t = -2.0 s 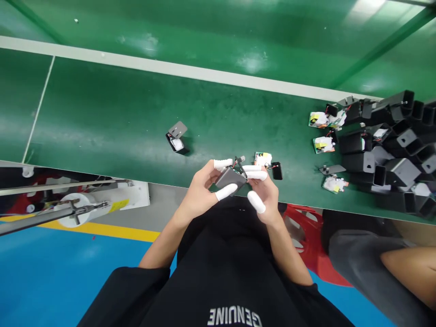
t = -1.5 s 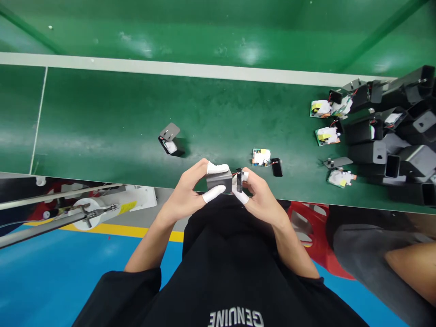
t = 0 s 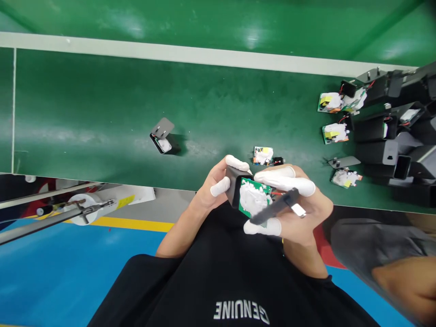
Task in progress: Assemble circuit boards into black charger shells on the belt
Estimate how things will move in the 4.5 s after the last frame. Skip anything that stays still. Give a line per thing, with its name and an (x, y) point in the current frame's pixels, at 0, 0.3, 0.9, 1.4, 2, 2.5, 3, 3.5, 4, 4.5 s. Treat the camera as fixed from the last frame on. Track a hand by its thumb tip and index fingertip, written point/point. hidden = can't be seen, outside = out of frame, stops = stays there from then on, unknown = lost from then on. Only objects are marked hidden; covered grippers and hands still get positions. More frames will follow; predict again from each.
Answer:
black charger shell: (235, 185) (234, 185) (233, 180) (233, 178) (230, 176) (233, 184) (236, 182) (239, 192) (242, 192) (221, 179)
circuit board with wired plug cover: (254, 197) (247, 192) (244, 186) (242, 184) (238, 181) (238, 186) (243, 184) (240, 193) (243, 192) (236, 170)
left hand: (231, 179)/(242, 170) (231, 178)/(240, 169) (230, 176)/(241, 167) (226, 175)/(241, 165) (219, 173)/(243, 164) (240, 201)/(243, 171) (224, 167)/(245, 168) (230, 170)/(243, 172) (232, 175)/(241, 172) (230, 179)/(228, 163)
right hand: (239, 221)/(270, 180) (234, 215)/(261, 177) (233, 213)/(254, 177) (230, 210)/(250, 175) (228, 199)/(241, 171) (225, 201)/(238, 175) (231, 198)/(242, 161) (249, 202)/(248, 172) (251, 183)/(278, 187) (234, 179)/(235, 178)

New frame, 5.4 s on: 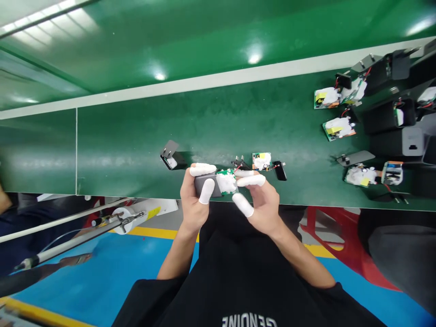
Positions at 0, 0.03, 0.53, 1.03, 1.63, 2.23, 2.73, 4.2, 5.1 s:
black charger shell: (206, 185) (208, 187) (217, 193) (232, 193) (231, 199) (230, 198) (229, 198) (244, 190) (234, 182)
circuit board with wired plug cover: (227, 182) (228, 184) (235, 195) (239, 201) (246, 210) (241, 208) (239, 206) (245, 191) (243, 168)
left hand: (211, 179)/(209, 173) (211, 179)/(211, 173) (216, 182)/(224, 180) (221, 179)/(234, 180) (225, 184)/(234, 188) (227, 185)/(236, 188) (227, 184)/(237, 188) (236, 173)/(245, 176) (211, 184)/(231, 162)
right hand: (234, 195)/(236, 187) (232, 197)/(238, 186) (228, 220)/(240, 177) unknown

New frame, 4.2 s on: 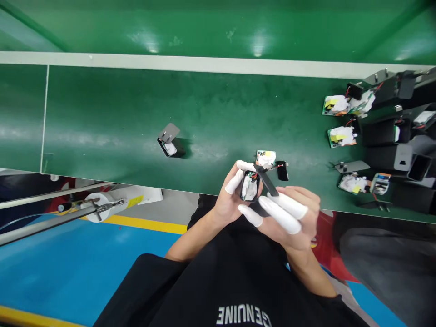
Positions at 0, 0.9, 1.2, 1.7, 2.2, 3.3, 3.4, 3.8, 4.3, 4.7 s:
black charger shell: (249, 186) (242, 177) (244, 177) (246, 176) (247, 179) (240, 192) (238, 192) (238, 192) (238, 188) (236, 199)
circuit board with wired plug cover: (250, 187) (256, 163) (243, 154) hidden hidden hidden hidden hidden hidden (239, 176)
left hand: (244, 167)/(250, 172) (218, 176)/(240, 155) (224, 187)/(226, 162) (229, 181)/(231, 162) (237, 182)/(236, 166) (233, 199)/(231, 184) (234, 201)/(230, 187) (233, 202)/(226, 186) (234, 204)/(226, 184) (233, 223)/(230, 187)
right hand: (248, 203)/(260, 201) (240, 193)/(263, 168) (251, 186)/(258, 159) (258, 175)/(250, 164) (258, 178)/(253, 168) (247, 191)/(253, 191) (248, 192)/(253, 191) (244, 195)/(249, 189) (242, 193)/(246, 183) (240, 218)/(246, 186)

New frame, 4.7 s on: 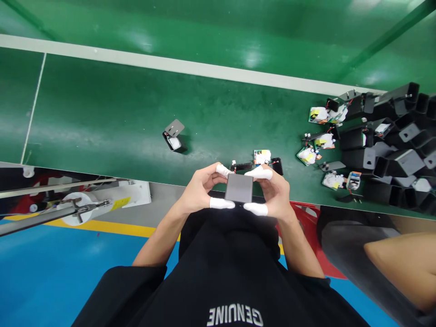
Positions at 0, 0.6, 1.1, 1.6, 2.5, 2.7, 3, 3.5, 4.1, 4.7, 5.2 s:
black charger shell: (239, 188) (241, 224) (239, 202) (231, 193) (222, 190) (224, 190) (230, 165) (212, 155) (216, 154) stops
circuit board with wired plug cover: (240, 170) (241, 200) (236, 182) (230, 172) (239, 160) (241, 157) (244, 152) (216, 150) hidden hidden hidden
left hand: (235, 211)/(232, 179) (235, 248)/(231, 205) unknown
right hand: (241, 207)/(248, 178) (244, 238)/(252, 204) (243, 231)/(249, 194) (241, 224)/(242, 183) (231, 193)/(233, 178) (231, 193)/(235, 179) (223, 181)/(237, 165) (230, 169)/(229, 160) (223, 151)/(215, 143) (225, 152)/(217, 143) (226, 153)/(217, 146)

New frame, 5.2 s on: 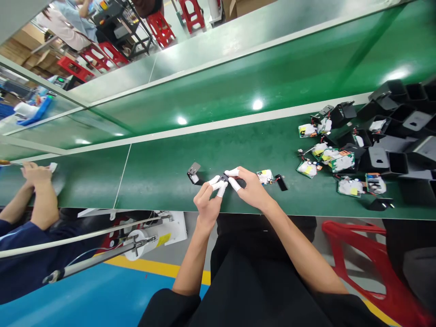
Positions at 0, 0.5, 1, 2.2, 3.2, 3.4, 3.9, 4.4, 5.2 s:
black charger shell: (226, 181) (226, 181) (226, 181) (220, 172) (222, 169) (222, 167) (222, 169) (240, 201) (224, 205)
left hand: (223, 184)/(224, 184) (225, 184)/(225, 186) (225, 185)/(224, 185) (221, 172)/(219, 174) (224, 172)/(227, 171) (222, 171)/(224, 171) (222, 173)/(226, 169) (243, 212)/(238, 200) (228, 219)/(220, 209)
right hand: (230, 179)/(222, 175) (230, 179)/(223, 175) (230, 179)/(224, 177) (245, 202)/(242, 200) (249, 203)/(243, 198) (250, 201)/(244, 196) (251, 200)/(248, 195) (248, 194)/(245, 185) (220, 189)/(231, 192)

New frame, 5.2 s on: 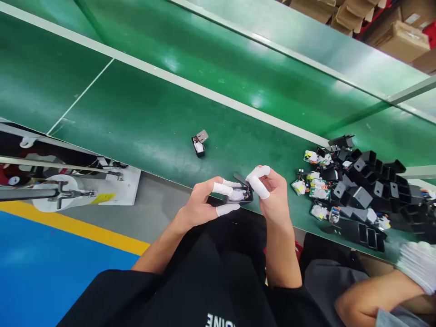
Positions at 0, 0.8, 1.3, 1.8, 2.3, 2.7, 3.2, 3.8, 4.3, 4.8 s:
black charger shell: (240, 193) (231, 171) (232, 171) (231, 172) (230, 170) (230, 167) (233, 175) (211, 161) (90, 96) (98, 95)
circuit board with wired plug cover: (238, 193) hidden hidden hidden hidden hidden (232, 176) (208, 164) (152, 130) (89, 91)
left hand: (237, 209)/(233, 196) (218, 170)/(227, 166) (219, 171)/(228, 166) (218, 171)/(227, 167) (218, 171)/(228, 163) (221, 166)/(229, 162) (227, 186)/(207, 182) (205, 170)/(179, 168) (121, 83)/(112, 87) (128, 120)/(113, 126)
right hand: (248, 177)/(250, 183) (243, 183)/(237, 183) (244, 184)/(238, 185) (242, 184)/(237, 185) (242, 184)/(236, 182) (242, 184)/(236, 183) (243, 184)/(237, 184) (244, 184)/(237, 182) (242, 185)/(237, 185) (263, 185)/(268, 174)

